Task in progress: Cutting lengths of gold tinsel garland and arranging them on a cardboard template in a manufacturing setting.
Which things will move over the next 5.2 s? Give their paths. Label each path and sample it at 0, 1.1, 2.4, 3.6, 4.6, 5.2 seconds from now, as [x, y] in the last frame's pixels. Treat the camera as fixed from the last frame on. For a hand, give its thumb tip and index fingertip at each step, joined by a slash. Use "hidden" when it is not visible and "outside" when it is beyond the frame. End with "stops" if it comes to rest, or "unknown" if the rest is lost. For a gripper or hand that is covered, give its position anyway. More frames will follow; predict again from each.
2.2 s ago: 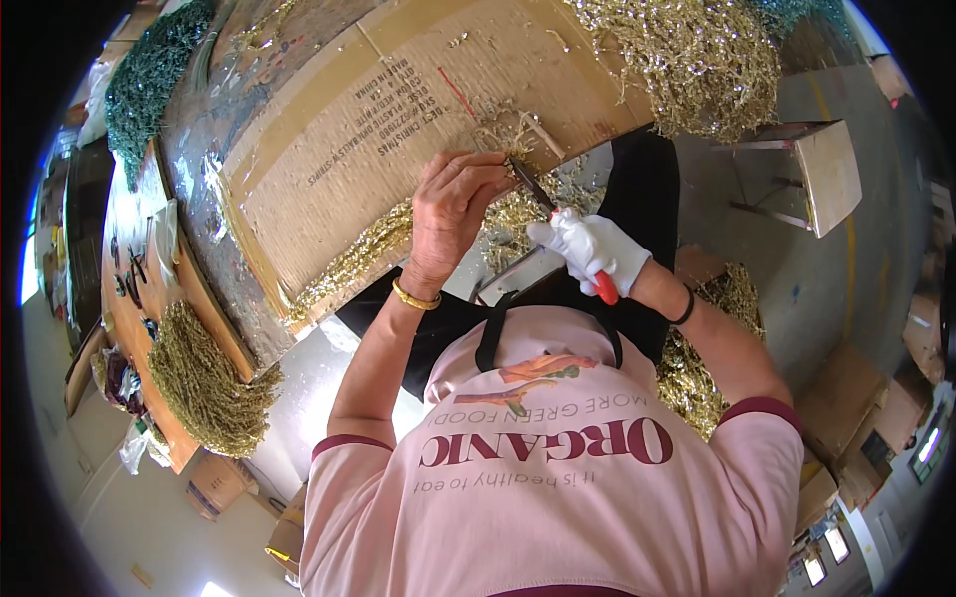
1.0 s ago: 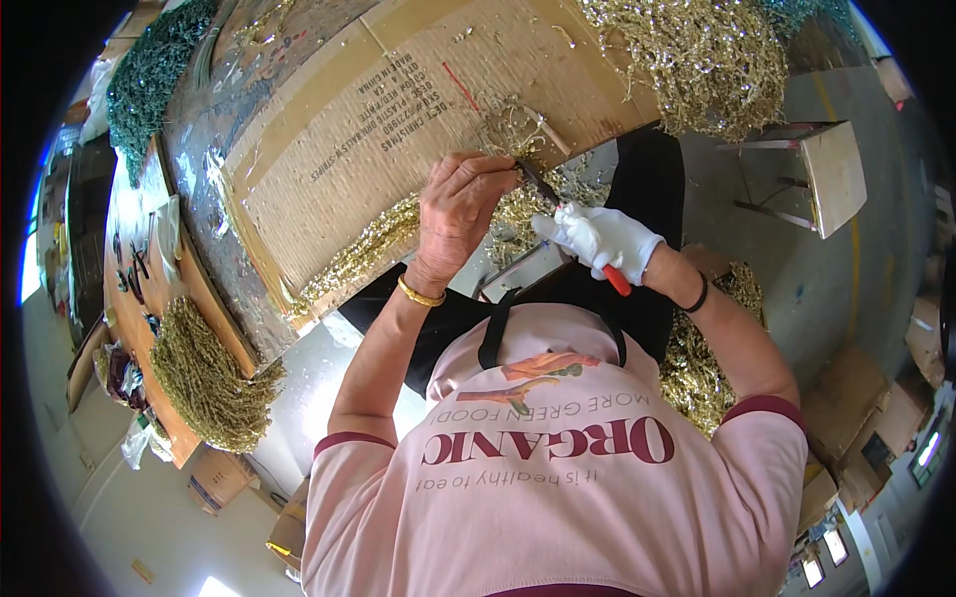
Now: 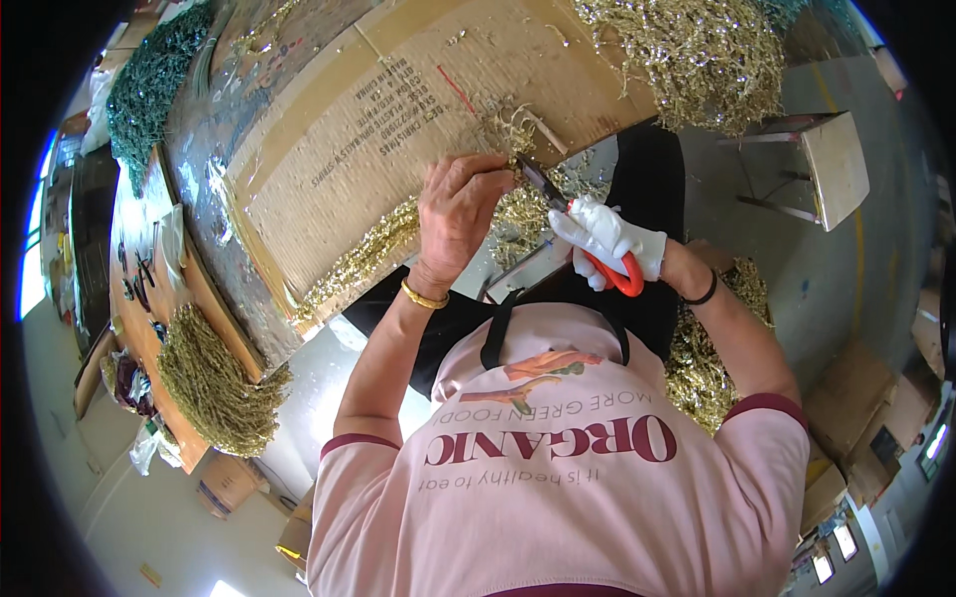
red-handled scissors: [572, 215] [570, 208] [580, 206] [575, 217] [546, 117] [548, 108]
left hand: [503, 187]/[506, 175] [503, 192]/[509, 180] [506, 196]/[513, 188] [508, 196]/[511, 184] [391, 224]/[387, 197] [305, 321]/[296, 308]
right hand: [555, 223]/[552, 245] [577, 231]/[568, 245] [590, 243]/[578, 233] [574, 250]/[565, 247] [560, 113]/[531, 111] [554, 103]/[530, 107]

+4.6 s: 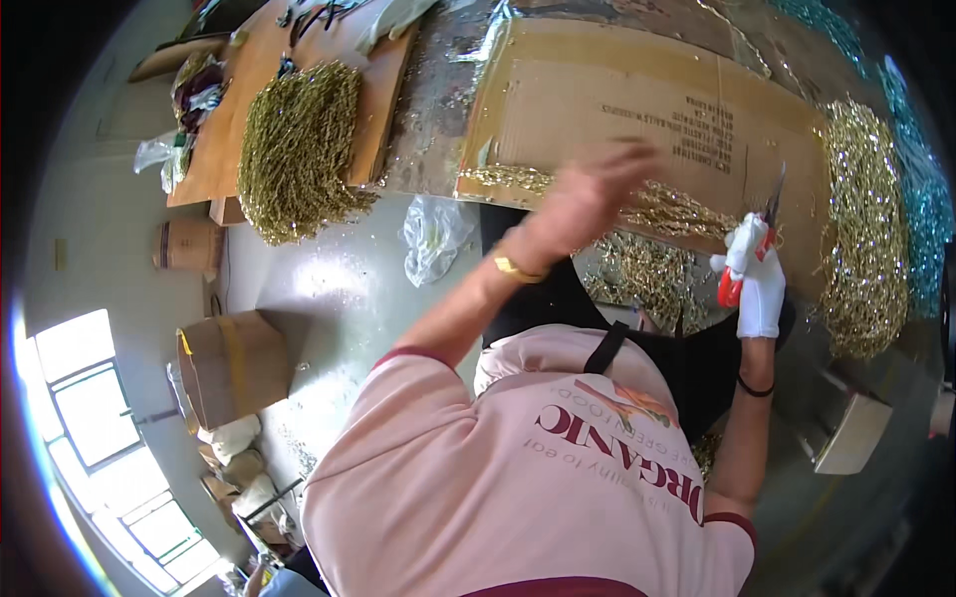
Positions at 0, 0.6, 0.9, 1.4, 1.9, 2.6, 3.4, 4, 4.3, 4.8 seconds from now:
red-handled scissors: [762, 236] [768, 232] [779, 242] [803, 238] [805, 239] [805, 239] [805, 239] [805, 239] [803, 231] [785, 225]
bundle of gold tinsel strands: [627, 201] [599, 189] [603, 192] [594, 189] [599, 191] [584, 188] [591, 191] [607, 195] [685, 208] [624, 197]
left hand: [630, 193]/[654, 176] [455, 181]/[460, 164] [458, 179]/[461, 170] [439, 176]/[444, 168] [434, 176]/[438, 171] [429, 175]/[435, 166] [448, 173]/[455, 165] [457, 158]/[465, 141] [679, 206]/[697, 195] [704, 234]/[717, 225]
right hand: [764, 240]/[746, 220] [766, 232]/[749, 218] [782, 238]/[763, 221] [791, 248]/[810, 241] [718, 234]/[724, 212] [769, 251]/[777, 227] [731, 243]/[735, 214] [724, 248]/[734, 217] [779, 253]/[800, 234] [782, 249]/[800, 237]

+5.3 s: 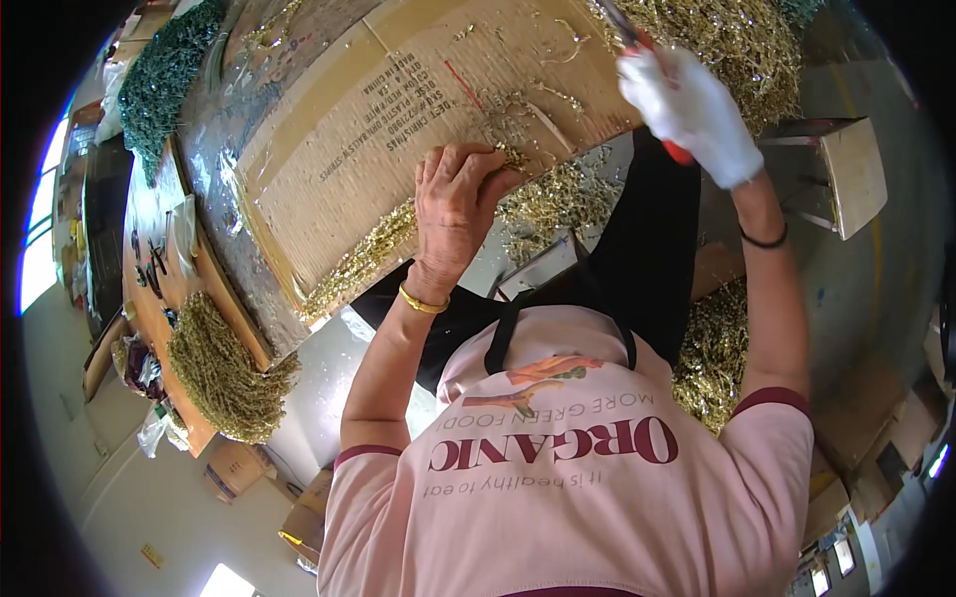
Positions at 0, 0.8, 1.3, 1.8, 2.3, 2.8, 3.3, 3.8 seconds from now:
red-handled scissors: [641, 52] [557, 232] [550, 224] [551, 228] [563, 231] [615, 213] [598, 189] [594, 188]
bundle of gold tinsel strands: [393, 230] [384, 241] [382, 240] [384, 243] [387, 242] [345, 265] [190, 397] [217, 368]
left hand: [512, 178]/[502, 160] [491, 179]/[482, 165] [492, 184]/[487, 170] [499, 191]/[493, 177] [504, 192]/[498, 176] [419, 170]/[400, 124] [167, 436]/[163, 438] [193, 312]/[188, 312]
right hand: [640, 83]/[639, 62] [543, 273]/[546, 246] [542, 241]/[554, 232] [544, 247]/[565, 237] [553, 247]/[542, 241] [624, 205]/[581, 199] [615, 183]/[561, 181] [612, 180]/[558, 184]

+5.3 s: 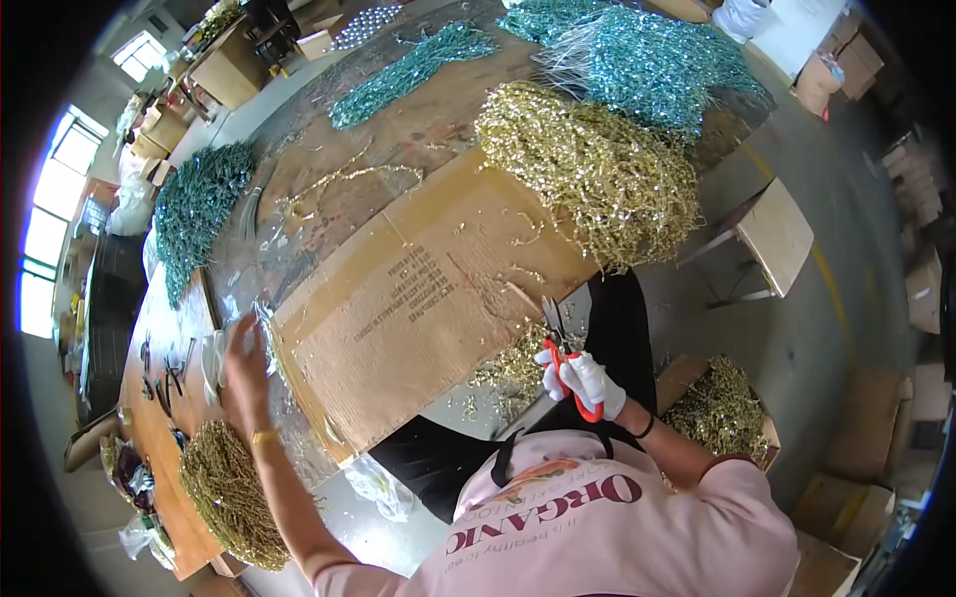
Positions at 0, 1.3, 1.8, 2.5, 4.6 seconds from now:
red-handled scissors: [565, 358] [650, 342] [663, 338] [654, 327] [542, 199]
bundle of gold tinsel strands: hidden hidden [588, 135] [515, 183] [268, 235]
left hand: [258, 328]/[255, 315] [514, 76]/[506, 69] [585, 102]/[592, 92] [459, 137]/[466, 121] [158, 196]/[165, 199]
right hand: [556, 366]/[538, 363] [647, 344]/[622, 331] [662, 345]/[637, 331] [659, 324]/[629, 306] [600, 116]/[564, 124]

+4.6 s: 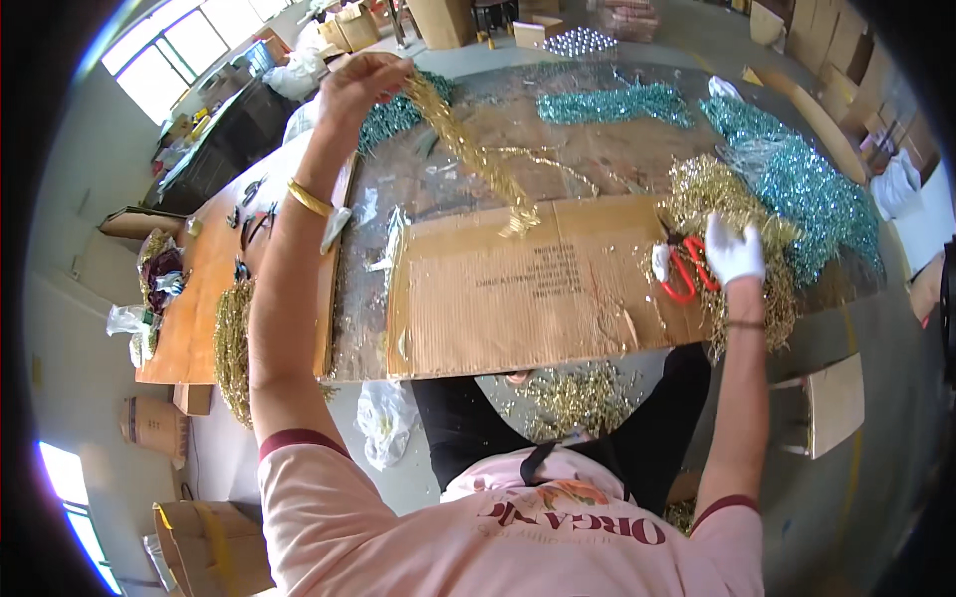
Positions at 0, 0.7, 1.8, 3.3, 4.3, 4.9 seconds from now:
bundle of gold tinsel strands: [472, 154] [518, 164] [497, 347] [502, 346] [532, 343] [526, 342]
left hand: [403, 62]/[403, 69] [464, 65]/[485, 57] [391, 362]/[394, 355] [368, 344]/[373, 328] [593, 351]/[601, 345] [592, 349]/[601, 340]
right hand: [749, 221]/[719, 214] [590, 213]/[630, 151] [628, 344]/[621, 321] [625, 351]/[626, 314] [633, 341]/[641, 311] [702, 252]/[712, 241]

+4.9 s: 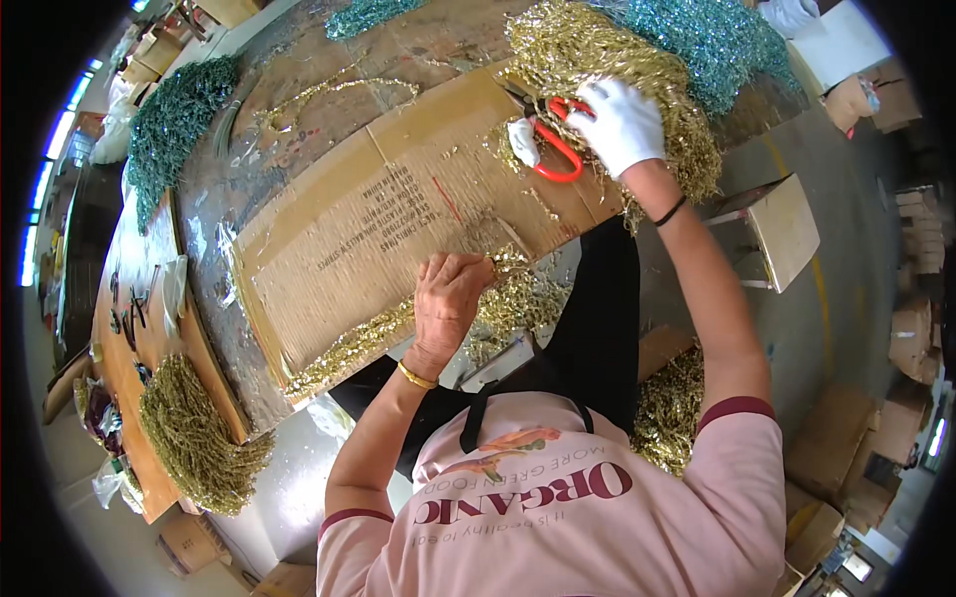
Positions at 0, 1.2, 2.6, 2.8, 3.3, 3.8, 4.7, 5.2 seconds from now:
red-handled scissors: [547, 124] [570, 73] [515, 139] [489, 158] [428, 122] [498, 147] [538, 160] [545, 118]
bundle of gold tinsel strands: [391, 324] [389, 327] [425, 317] [425, 317] [425, 317] [425, 317] [400, 305] [384, 317]
left hand: [482, 278]/[486, 265] [483, 279]/[487, 266] [473, 180]/[472, 173] [476, 157]/[481, 144] [394, 109]/[412, 103] [480, 124]/[494, 127] [420, 310]/[391, 266] [411, 311]/[388, 268]
right hand: [578, 114]/[586, 97] [588, 88]/[572, 81] [525, 176]/[511, 152] [526, 195]/[517, 159] [603, 95]/[604, 88] [531, 192]/[519, 112] [532, 165]/[533, 174] [540, 125]/[547, 99]

